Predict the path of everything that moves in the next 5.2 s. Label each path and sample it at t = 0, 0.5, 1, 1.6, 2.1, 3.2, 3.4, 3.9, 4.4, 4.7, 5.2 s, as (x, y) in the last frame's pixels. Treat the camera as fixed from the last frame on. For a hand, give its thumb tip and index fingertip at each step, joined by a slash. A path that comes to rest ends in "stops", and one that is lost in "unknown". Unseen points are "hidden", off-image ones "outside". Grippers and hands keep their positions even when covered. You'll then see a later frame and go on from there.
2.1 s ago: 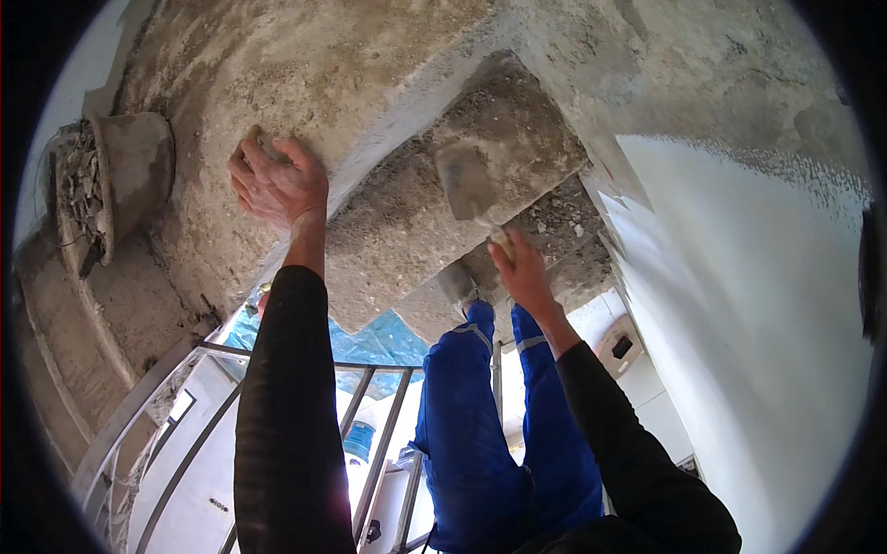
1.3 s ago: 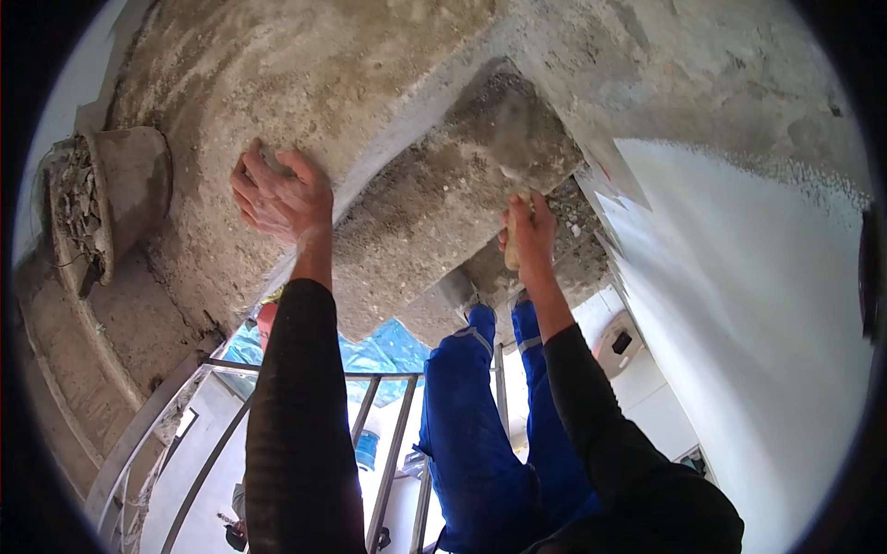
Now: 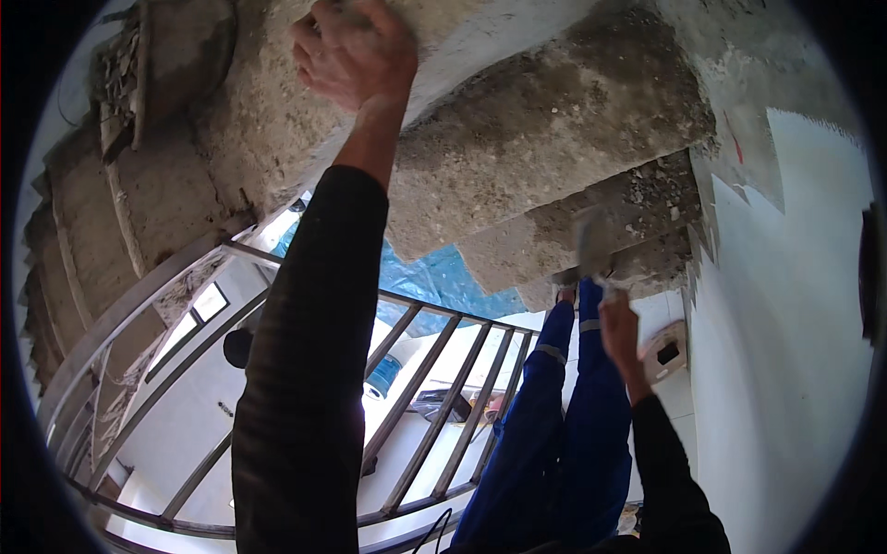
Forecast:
metal trowel with wooden handle: (596, 263) (449, 173) (500, 152) (531, 142) (582, 140) (636, 82) (668, 95) (668, 124) (673, 103) (663, 105) (648, 241)
left hand: outside (372, 11)/(342, 0) (374, 4)/outside (374, 5)/outside (370, 8)/outside (368, 14)/(340, 2) (368, 15)/(341, 3) (371, 19)/(344, 5) (367, 17)/(339, 3) (369, 17)/(344, 3) (386, 18)/(344, 4)
right hand: (607, 300)/(615, 293) (466, 209)/(476, 198) (511, 195)/(523, 182) (538, 188)/(549, 174) (591, 195)/(594, 200) (655, 122)/(656, 125) (668, 128)/(666, 131) (665, 156)/(661, 162) (676, 135)/(675, 142) (670, 142)/(664, 150) (625, 292)/(633, 292)

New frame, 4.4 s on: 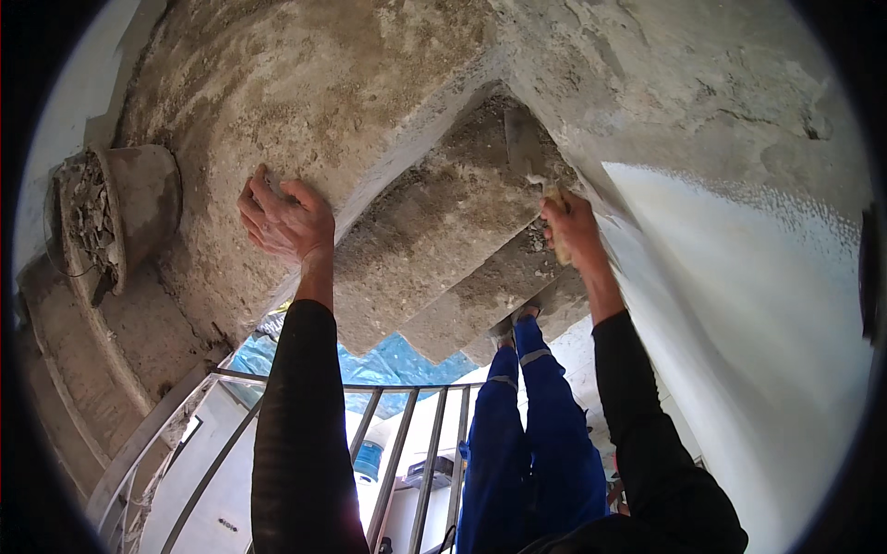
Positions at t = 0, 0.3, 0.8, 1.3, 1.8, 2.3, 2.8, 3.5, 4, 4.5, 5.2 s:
metal trowel with wooden handle: (532, 172) (525, 175) (544, 285) (563, 279) (518, 266) (618, 384) (609, 411) (556, 451) (556, 452) (577, 424) (558, 374)
bucket filled with rubble: (121, 209) (121, 209) (121, 209) (121, 209) (114, 213) (121, 228) (344, 414) (434, 382) (385, 332) (365, 325) (393, 307)
left hand: (284, 180)/(260, 166) (286, 180)/(263, 166) (298, 179)/(264, 168) (232, 191)/(203, 186) (79, 163)/(90, 186) (62, 231)/(66, 257) (219, 528)/(222, 537) (412, 513)/(381, 501) (382, 423)/(368, 417) (343, 381)/(343, 392) (366, 335)/(363, 348)
right hand: (539, 199)/(541, 202) (537, 205)/(535, 211) (538, 330)/(546, 328) (568, 323)/(579, 309) (532, 304)/(543, 285) (611, 412)/(620, 395) (609, 443)/(618, 430) (547, 482)/(562, 468) (549, 483)/(561, 479) (573, 457)/(582, 454) (558, 411)/(571, 402)

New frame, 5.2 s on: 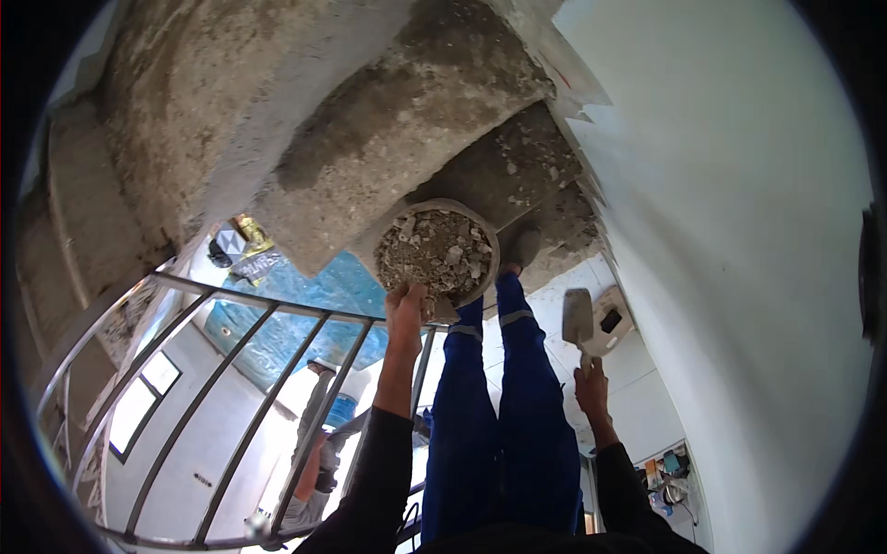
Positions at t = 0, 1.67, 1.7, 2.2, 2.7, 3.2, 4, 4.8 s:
metal trowel with wooden handle: (579, 334) (550, 180) (548, 176) (553, 187) (555, 205) (524, 201) (509, 205) (507, 168)
left hand: (424, 284)/(420, 297) (373, 129)/(339, 119) (374, 130)/(340, 120) (379, 131)/(347, 119) (380, 131)/(348, 118) (378, 133)/(347, 119) (369, 126)/(339, 116) (367, 126)/(337, 116)
right hand: (579, 368)/(589, 361) (550, 208)/(559, 203) (549, 206)/(557, 202) (550, 203)/(559, 197) (554, 224)/(565, 222) (535, 225)/(532, 232) (512, 232)/(518, 229) (513, 196)/(520, 192)

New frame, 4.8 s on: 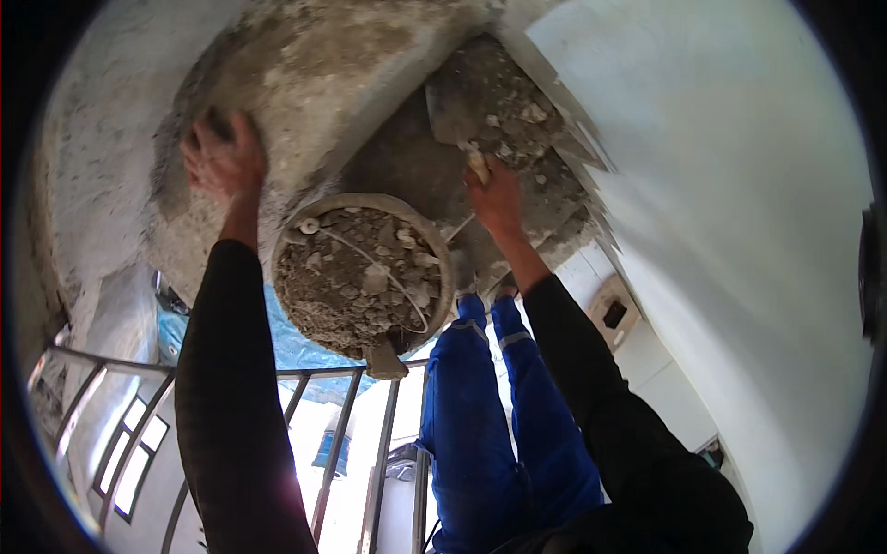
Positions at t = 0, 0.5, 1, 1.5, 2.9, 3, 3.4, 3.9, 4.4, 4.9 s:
metal trowel with wooden handle: (460, 136) (473, 166) (453, 137) (465, 131) (448, 106) (451, 109) (452, 104) (468, 90) stops
right hand: (475, 173)/(484, 167) (485, 200)/(483, 205) (463, 160)/(452, 164) (475, 151)/(459, 157) (459, 132)/(450, 144) (458, 131)/(450, 143) (466, 128)/(454, 141) (473, 109)/(465, 123) (478, 121)/(470, 134) (473, 114)/(462, 126)

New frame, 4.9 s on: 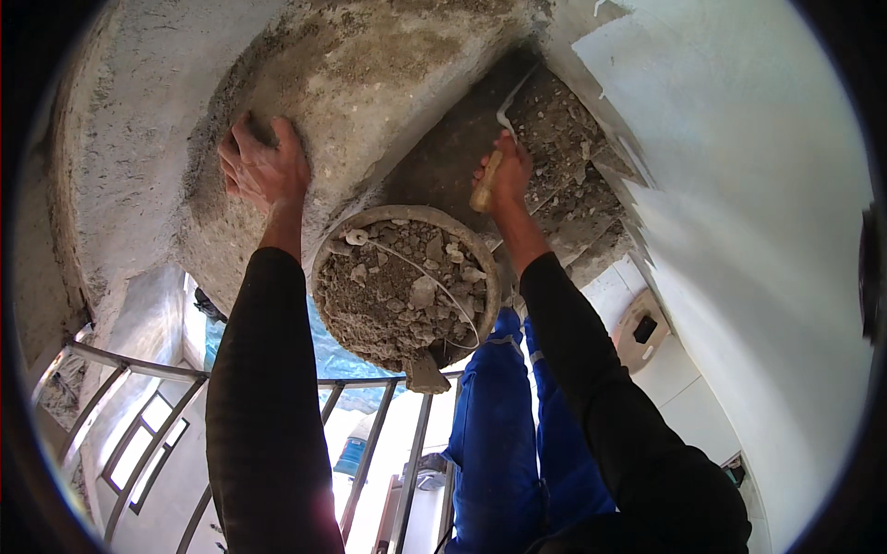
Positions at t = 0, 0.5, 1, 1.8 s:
metal trowel with wooden handle: (503, 112) (555, 196) (520, 190) (478, 194)
right hand: (504, 132)/(492, 144) (553, 214)/(543, 222) (527, 226)/(531, 231) (502, 212)/(510, 198)

